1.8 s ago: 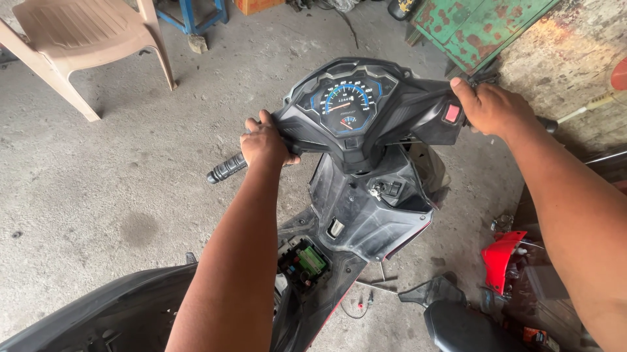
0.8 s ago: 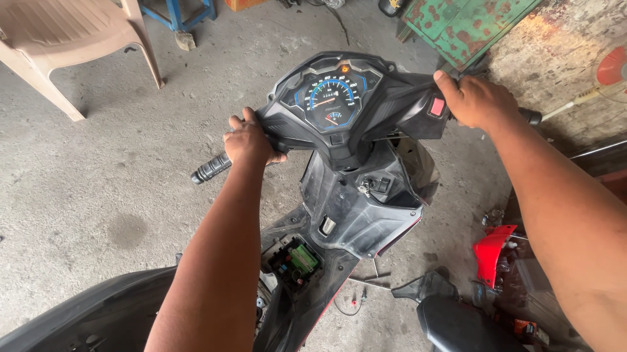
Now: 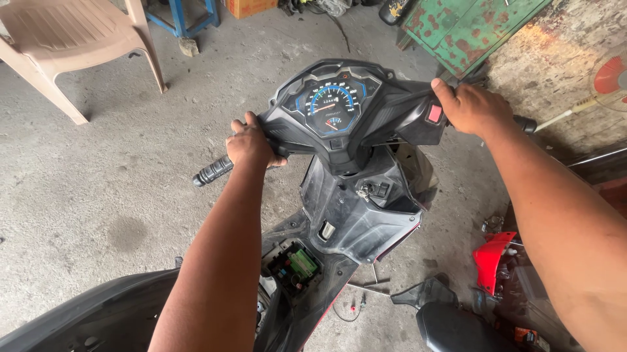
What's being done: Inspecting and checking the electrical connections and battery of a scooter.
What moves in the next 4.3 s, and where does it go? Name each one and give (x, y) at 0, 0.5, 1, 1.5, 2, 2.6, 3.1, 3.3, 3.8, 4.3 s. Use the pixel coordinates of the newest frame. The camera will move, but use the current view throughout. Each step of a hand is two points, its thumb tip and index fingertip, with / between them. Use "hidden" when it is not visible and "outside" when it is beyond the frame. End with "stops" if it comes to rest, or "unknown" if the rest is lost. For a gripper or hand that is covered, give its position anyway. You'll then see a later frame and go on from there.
left hand: (286, 166)/(247, 122) (286, 166)/(247, 122) (286, 167)/(247, 121) (286, 166)/(246, 121) (284, 166)/(246, 122) (253, 190)/(227, 159) (268, 176)/(233, 157) (266, 177)/(231, 159) (242, 195)/(228, 158) (233, 191)/(229, 158)

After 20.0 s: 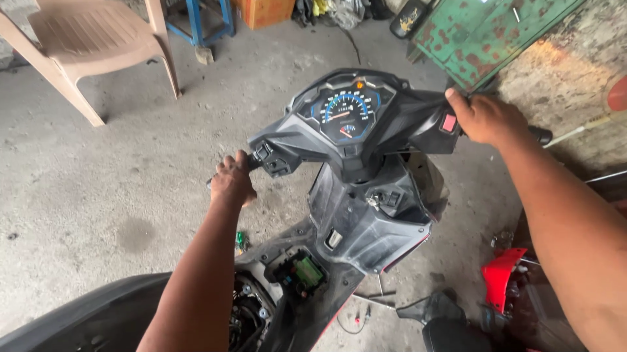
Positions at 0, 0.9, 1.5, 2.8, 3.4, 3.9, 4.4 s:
left hand: (247, 193)/(240, 161) (244, 178)/(238, 167) (265, 172)/(245, 169) (261, 179)/(245, 172) stops

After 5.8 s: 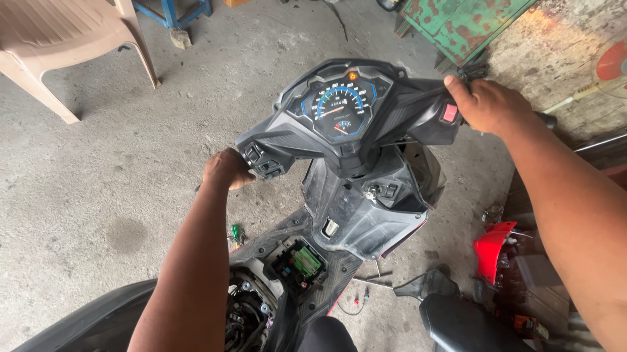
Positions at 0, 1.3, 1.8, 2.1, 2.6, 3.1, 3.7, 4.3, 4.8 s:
left hand: (252, 180)/(238, 171) (246, 176)/(237, 171) (245, 175)/(237, 170) (243, 175)/(236, 172) (245, 175)/(236, 171) (244, 175)/(236, 172) (245, 174)/(239, 167) (246, 172)/(243, 169) (240, 167)/(238, 166)
right hand: (452, 80)/(472, 114) (451, 78)/(469, 103) (450, 78)/(468, 100) (451, 78)/(470, 105) (452, 78)/(470, 103) (451, 77)/(470, 109) (452, 76)/(473, 113) (455, 71)/(473, 82) (455, 69)/(475, 90)

